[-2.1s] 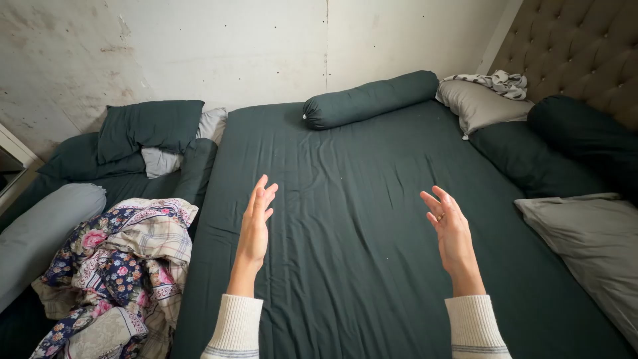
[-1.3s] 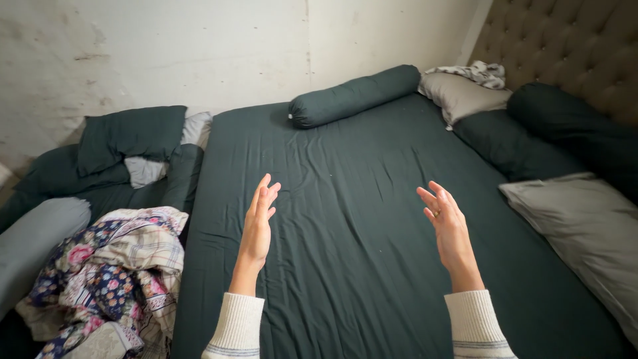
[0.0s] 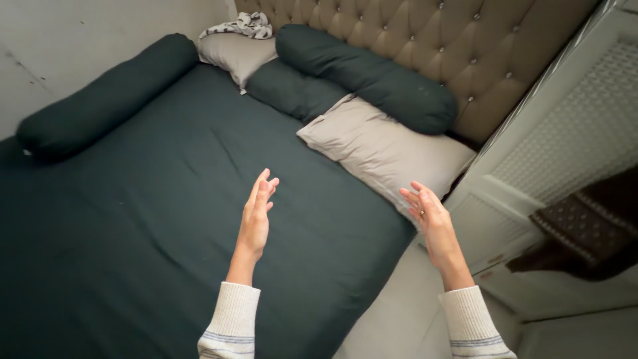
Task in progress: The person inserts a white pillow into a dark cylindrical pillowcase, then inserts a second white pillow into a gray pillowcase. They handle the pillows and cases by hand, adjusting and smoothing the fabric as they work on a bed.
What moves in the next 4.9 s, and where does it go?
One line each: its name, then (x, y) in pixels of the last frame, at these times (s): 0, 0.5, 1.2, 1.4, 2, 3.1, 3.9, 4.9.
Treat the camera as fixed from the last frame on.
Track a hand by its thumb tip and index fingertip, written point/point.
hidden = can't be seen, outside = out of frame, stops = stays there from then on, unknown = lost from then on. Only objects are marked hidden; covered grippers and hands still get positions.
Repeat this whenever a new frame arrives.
light gray pillowcase: (384, 155) (384, 155) (384, 155) (384, 155) (378, 163) (376, 122) (351, 117) (327, 130)
left hand: (261, 182)/(266, 170) (346, 141)/(337, 138) (378, 151)/(363, 149) (376, 161)/(362, 162) (385, 170)/(368, 190) (330, 111)/(328, 114) (326, 93)/(321, 91) (306, 116)/(297, 113)
right hand: (425, 192)/(412, 182) (458, 143)/(445, 143) (423, 143)/(428, 139) (417, 151)/(427, 144) (419, 151)/(437, 172) (415, 136)/(414, 86) (313, 103)/(298, 88) (297, 102)/(282, 93)

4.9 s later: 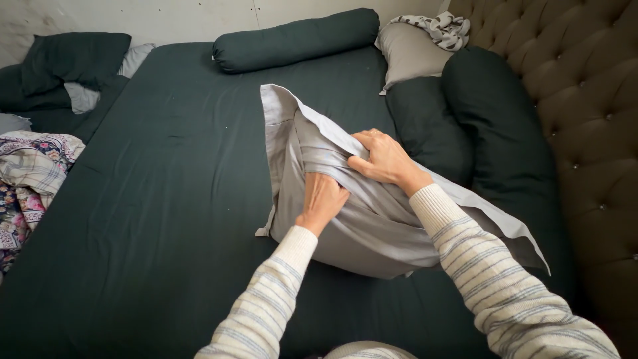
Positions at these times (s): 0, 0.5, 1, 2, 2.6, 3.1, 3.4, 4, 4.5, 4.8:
light gray pillowcase: (369, 209) (375, 227) (380, 218) (382, 223) (371, 219) (345, 222) (343, 240) (337, 238) (333, 232) (342, 230)
white pillow: hidden (350, 206) (364, 234) (361, 177) (372, 176) (341, 176) (330, 197) (357, 195) (345, 183) (362, 165)
left hand: (354, 178)/(348, 169) (346, 174)/(338, 150) (366, 218)/(343, 204) (361, 172)/(339, 156) (336, 167)/(312, 153) (434, 212)/(427, 168) (445, 212)/(422, 199) (445, 216)/(429, 202) (406, 167)/(389, 160) (344, 170)/(337, 155)
right hand: (354, 159)/(350, 139) (341, 182)/(344, 149) (361, 136)/(375, 144) (375, 187)/(401, 155) (454, 172)/(465, 159) (425, 168)/(411, 171) (418, 171)/(411, 179) (402, 222)/(407, 216) (413, 108)/(408, 112) (346, 136)/(350, 132)

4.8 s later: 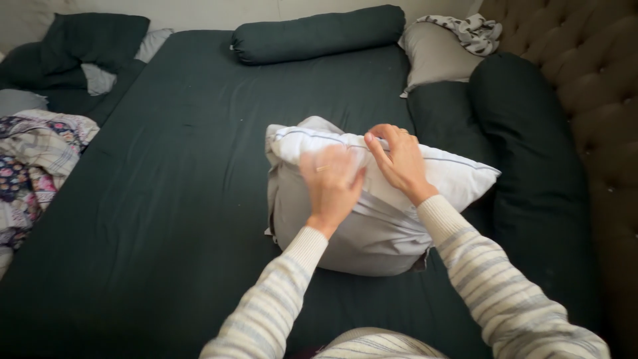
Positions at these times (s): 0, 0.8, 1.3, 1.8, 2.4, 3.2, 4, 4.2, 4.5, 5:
light gray pillowcase: (354, 231) (343, 238) (334, 245) (343, 229) (344, 227) (303, 203) (273, 210) (264, 210) (265, 211) (275, 225)
white pillow: (379, 168) (390, 184) (410, 208) (438, 193) (461, 193) (436, 243) (394, 255) (387, 256) (385, 257) (362, 274)
left hand: (360, 171)/(355, 155) (307, 173)/(289, 159) (293, 185)/(284, 175) (325, 176)/(332, 174) (360, 184)/(357, 185) (306, 158)/(304, 145) (307, 205)/(301, 203) (299, 211)/(294, 205) (288, 214)/(266, 186) (254, 200)/(251, 193)
right hand: (366, 137)/(370, 133) (320, 180)/(349, 154) (375, 188)/(373, 176) (489, 177)/(509, 146) (378, 216)/(379, 172) (393, 239)/(408, 235) (314, 236)/(315, 216) (301, 237)/(315, 218) (299, 229)/(314, 221) (301, 252)/(315, 249)

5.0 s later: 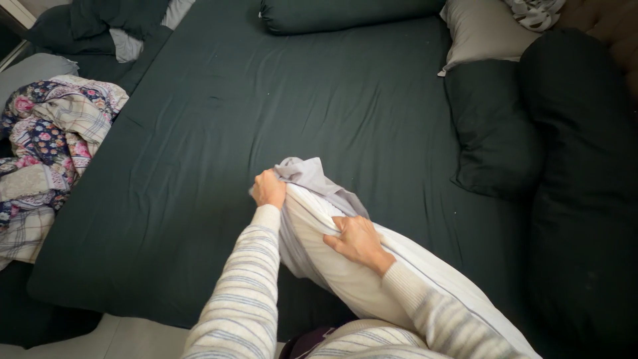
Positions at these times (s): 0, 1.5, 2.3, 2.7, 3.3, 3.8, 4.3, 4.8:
light gray pillowcase: (299, 204) (205, 202) hidden hidden hidden hidden hidden hidden
white pillow: (394, 274) (396, 214) (378, 224) stops
dark green bolster: (586, 179) (586, 179) (586, 179) (586, 179) (586, 179) outside outside (486, 208)
left hand: (280, 177)/(277, 170) (158, 176)/(158, 169) (125, 281)/(100, 268) (421, 190)/(415, 174) (477, 191)/(466, 184) (531, 250)/(527, 225) (476, 243)/(495, 187) (403, 195)/(385, 206)
right hand: (326, 237)/(340, 235) (356, 225)/(364, 213) (451, 233)/(453, 234) (548, 260)/(556, 271) (569, 327)/(555, 348) (560, 280)/(534, 277) (530, 194)/(493, 218) (415, 251)/(447, 243)

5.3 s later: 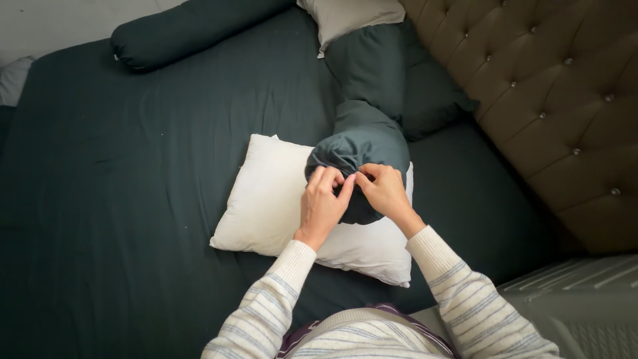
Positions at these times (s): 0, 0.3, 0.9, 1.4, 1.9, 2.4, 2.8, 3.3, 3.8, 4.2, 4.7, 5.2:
dark green bolster: (367, 130) (369, 119) (389, 110) (406, 117) (403, 128) (408, 125) (414, 125) (415, 123) (408, 117) (410, 120) (394, 151) (328, 185)
left hand: (349, 175)/(335, 179) (344, 173)/(340, 171) (368, 160)/(363, 163) (393, 166)/(388, 169) (387, 208)/(397, 197) (402, 199)/(405, 191) (414, 183)/(418, 177) (416, 190)/(419, 184) (415, 184)/(402, 178) (416, 186)/(410, 189) (353, 261)/(330, 267) (302, 181)/(277, 173)
right hand: (358, 175)/(361, 175) (356, 168)/(358, 167) (377, 184)/(376, 173) (393, 197)/(402, 181) (397, 236)/(393, 228) (397, 237)/(408, 212) (460, 190)/(443, 195) (460, 196)/(454, 198) (409, 215)/(397, 201) (407, 241)/(413, 225) (418, 176)/(418, 200) (294, 247)/(288, 252)

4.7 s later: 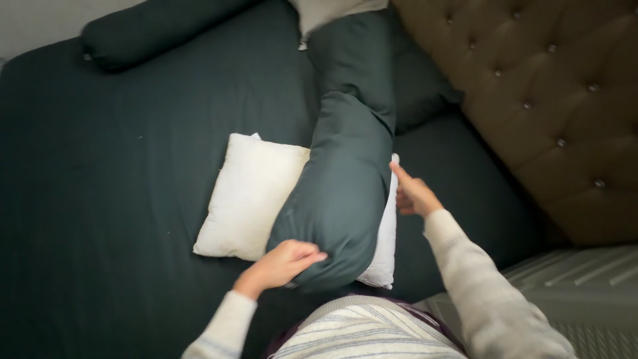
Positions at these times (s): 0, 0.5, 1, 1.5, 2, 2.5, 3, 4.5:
dark green bolster: (347, 150) (297, 183) (308, 195) (295, 186) (273, 191) (255, 194) (250, 199) (256, 204)
left hand: (324, 256)/(301, 263) (274, 177)/(249, 170) (308, 218)/(302, 204) (273, 188)/(278, 182) (236, 192)/(233, 185) (328, 160)/(314, 166) (347, 172)/(329, 181) (365, 260)/(355, 233)
right hand: (394, 166)/(395, 189) (270, 243)/(265, 248) (336, 198)/(325, 203) (393, 106)/(415, 117) (391, 182)/(391, 190) (334, 203)/(338, 181) (373, 214)/(377, 213) (397, 211)/(408, 216)

